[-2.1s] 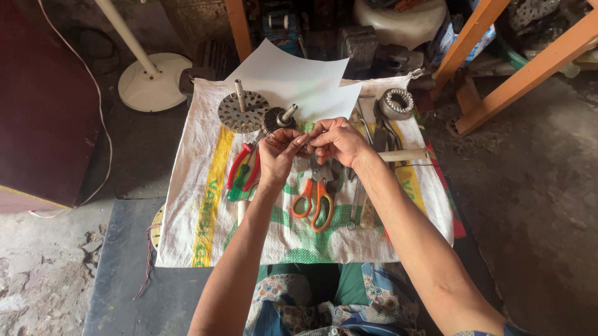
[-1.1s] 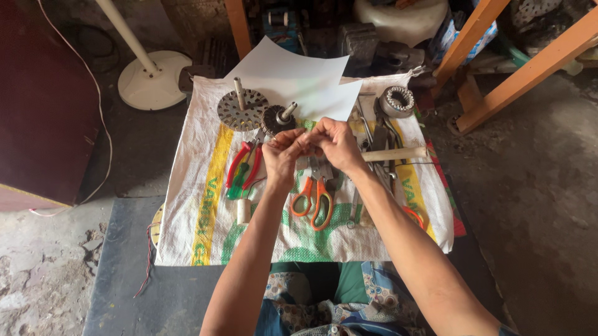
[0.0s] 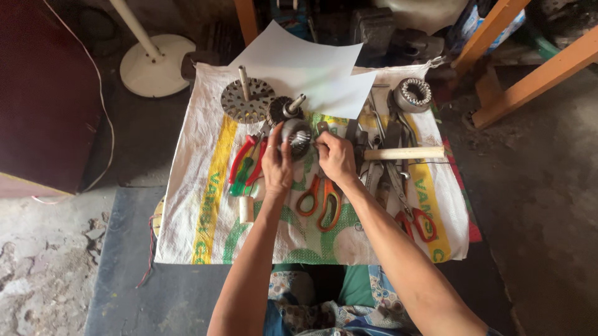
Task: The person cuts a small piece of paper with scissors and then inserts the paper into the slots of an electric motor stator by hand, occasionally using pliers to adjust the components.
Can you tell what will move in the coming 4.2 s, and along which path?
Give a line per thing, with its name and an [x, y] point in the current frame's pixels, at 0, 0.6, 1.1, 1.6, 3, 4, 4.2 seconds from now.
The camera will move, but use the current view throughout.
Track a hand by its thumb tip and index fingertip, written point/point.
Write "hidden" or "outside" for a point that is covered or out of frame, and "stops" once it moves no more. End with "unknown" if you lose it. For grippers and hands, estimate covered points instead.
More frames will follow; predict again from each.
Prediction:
left hand: [284, 141]/[279, 125] [284, 137]/[281, 122] [286, 138]/[282, 122] [288, 139]/[283, 123] [282, 131]/[280, 115] [289, 131]/[287, 116] [289, 131]/[287, 117]
right hand: [321, 143]/[318, 142] [321, 148]/[313, 142] [323, 145]/[315, 145] [317, 148]/[312, 144] [314, 140]/[312, 135] [309, 143]/[313, 138] [308, 143]/[312, 137]

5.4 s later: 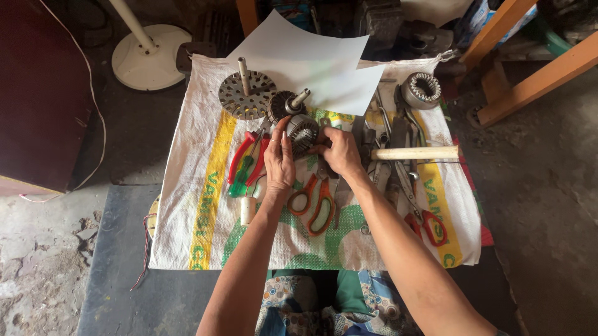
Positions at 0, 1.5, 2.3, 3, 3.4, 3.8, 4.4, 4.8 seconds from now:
grey slotted motor stator: [302, 133] [313, 135] [313, 135] [312, 135] [309, 145] [319, 139] [312, 142] [313, 141]
left hand: [285, 133]/[287, 118] [299, 137]/[302, 121] [300, 137]/[302, 122] [299, 137]/[301, 121] [317, 158]/[297, 130] [308, 169]/[289, 143] [300, 169]/[299, 154] [301, 168]/[298, 154]
right hand: [312, 148]/[317, 141] [315, 149]/[309, 127] [313, 153]/[306, 134] [312, 154]/[308, 134] [324, 137]/[325, 117] [327, 133]/[328, 124] [322, 139]/[320, 130] [323, 136]/[321, 130]

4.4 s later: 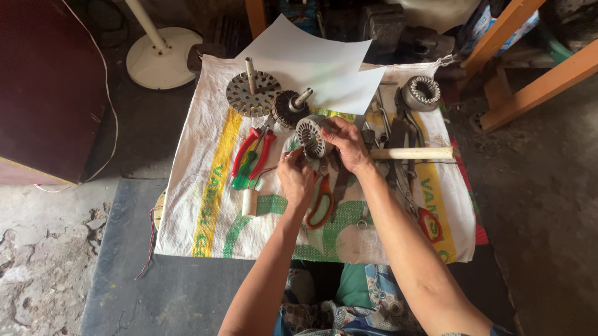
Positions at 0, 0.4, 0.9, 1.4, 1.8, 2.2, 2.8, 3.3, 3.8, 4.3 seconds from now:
left hand: [300, 161]/[300, 148] [301, 161]/[299, 147] [304, 162]/[303, 145] [301, 153]/[296, 141] [321, 153]/[294, 133] [319, 161]/[297, 135] [314, 155]/[300, 134] [312, 153]/[300, 131] [311, 152]/[297, 135] [311, 152]/[298, 136]
right hand: [322, 133]/[321, 125] [323, 130]/[321, 125] [321, 132]/[320, 126] [319, 143]/[316, 123] [324, 136]/[321, 144] [335, 124]/[327, 125] [338, 126]/[330, 117] [328, 150]/[330, 135] stops

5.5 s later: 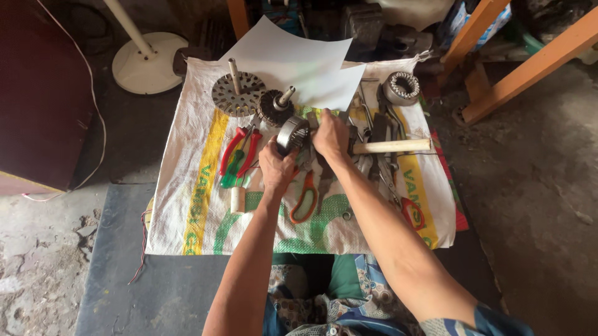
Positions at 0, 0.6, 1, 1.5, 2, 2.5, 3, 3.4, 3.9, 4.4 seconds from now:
flat metal blade tool: [314, 122] [313, 148] [309, 143] [307, 141] [304, 146] [307, 141] stops
right hand: [322, 127]/[323, 119] [314, 150]/[317, 148] [314, 147]/[314, 141] [324, 147]/[320, 150] [314, 149]/[313, 145] [318, 142]/[319, 146] [318, 141]/[318, 143] [321, 143]/[317, 146] [320, 142]/[317, 147] [324, 146]/[321, 151]

